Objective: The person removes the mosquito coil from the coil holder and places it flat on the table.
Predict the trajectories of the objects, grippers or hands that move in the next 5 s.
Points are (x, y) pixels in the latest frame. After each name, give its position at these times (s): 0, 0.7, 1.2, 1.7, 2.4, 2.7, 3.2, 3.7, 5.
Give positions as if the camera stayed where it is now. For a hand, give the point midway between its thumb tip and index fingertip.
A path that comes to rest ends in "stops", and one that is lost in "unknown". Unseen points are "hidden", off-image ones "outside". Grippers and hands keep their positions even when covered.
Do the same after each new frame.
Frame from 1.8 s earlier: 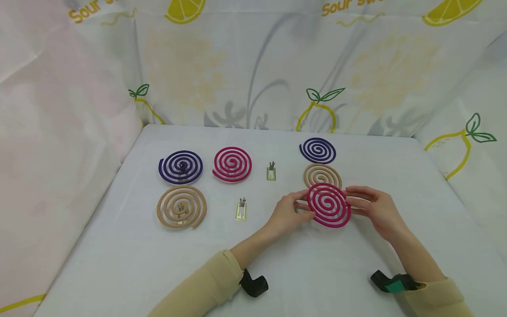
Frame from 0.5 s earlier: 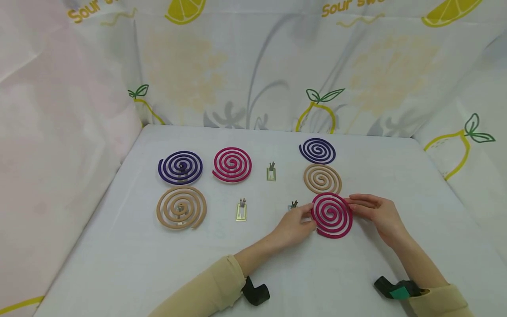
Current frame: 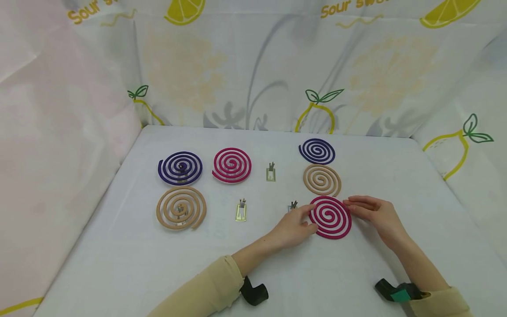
left hand: (313, 217) (316, 217) (317, 214) (317, 212) (309, 201) (278, 178) (226, 154) (209, 154) (211, 160)
right hand: (346, 201) (345, 202) (345, 200) (345, 199) (330, 183) (308, 172) (271, 157) (252, 150) (242, 166)

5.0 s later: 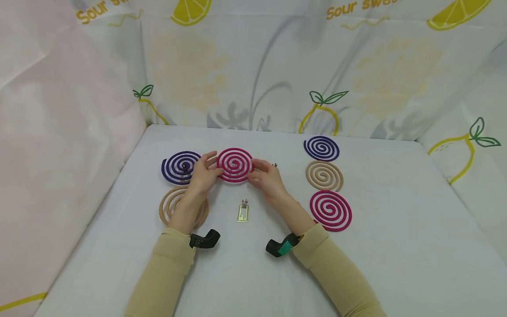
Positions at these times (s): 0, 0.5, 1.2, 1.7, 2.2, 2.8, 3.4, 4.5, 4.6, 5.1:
pink mosquito coil: (234, 165) (236, 163) (240, 157) (243, 155) (254, 156) (275, 152) (295, 154) (316, 146) (318, 145) (332, 142)
left hand: (214, 160) (215, 159) (216, 153) (219, 154) (232, 154) (255, 153) (276, 153) (298, 147) (300, 146) (310, 144)
right hand: (245, 167) (247, 165) (253, 158) (255, 156) (266, 158) (290, 155) (310, 157) (331, 147) (333, 145) (348, 143)

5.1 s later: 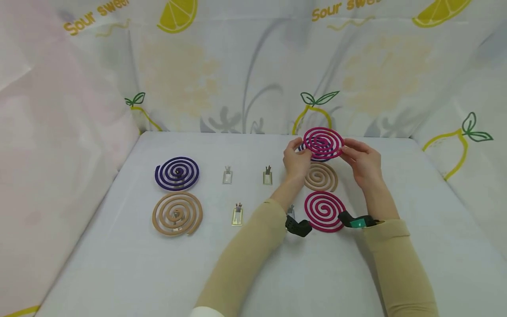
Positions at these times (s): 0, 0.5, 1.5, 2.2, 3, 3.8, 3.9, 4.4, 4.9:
pink mosquito coil: (323, 143) (336, 145) (350, 156) (352, 159) (352, 153) stops
left hand: (302, 145) (317, 149) (338, 161) (343, 163) (345, 160) (345, 161) (346, 161) (344, 154) (319, 155)
right hand: (339, 143) (354, 142) (369, 154) (368, 158) (368, 155) (364, 156) (364, 157) (366, 148) (342, 139)

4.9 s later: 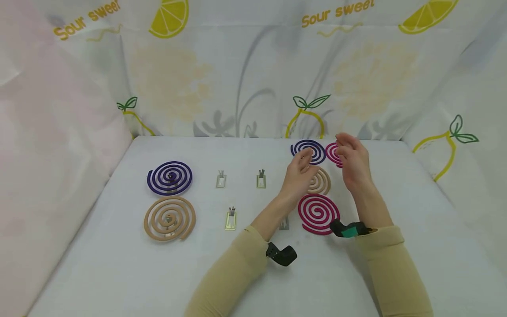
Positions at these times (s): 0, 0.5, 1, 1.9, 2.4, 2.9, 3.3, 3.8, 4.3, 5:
left hand: (310, 157) (273, 163) (232, 176) (161, 192) (143, 200) (146, 211) stops
right hand: (334, 141) (308, 148) (286, 158) (221, 177) (191, 192) (183, 216) stops

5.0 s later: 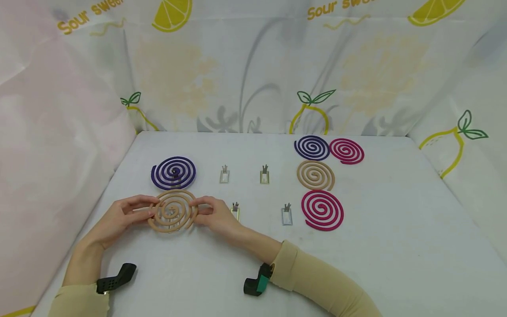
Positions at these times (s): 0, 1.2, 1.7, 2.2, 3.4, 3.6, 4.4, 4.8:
tan mosquito coil: (173, 211) (200, 196) (223, 195) (239, 195) (282, 182) (289, 180) (314, 169) (325, 169)
left hand: (151, 208) (177, 194) (201, 192) (218, 192) (260, 178) (267, 174) (292, 165) (303, 163)
right hand: (186, 214) (215, 194) (238, 194) (254, 193) (298, 181) (304, 177) (330, 168) (342, 166)

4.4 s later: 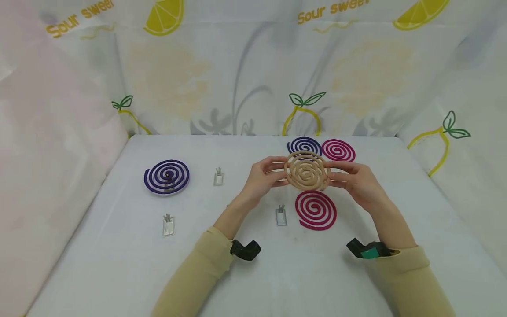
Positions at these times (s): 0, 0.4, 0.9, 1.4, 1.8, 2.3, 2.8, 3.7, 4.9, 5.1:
tan mosquito coil: (306, 170) (317, 169) (323, 169) (329, 169) (335, 169) (340, 169) (341, 174) (345, 179) stops
left hand: (284, 166) (296, 164) (302, 166) (308, 168) (314, 167) (318, 165) (320, 174) (326, 180) (334, 184) (335, 185)
right hand: (322, 168) (334, 166) (339, 167) (344, 167) (349, 166) (354, 166) (357, 170) (362, 173) stops

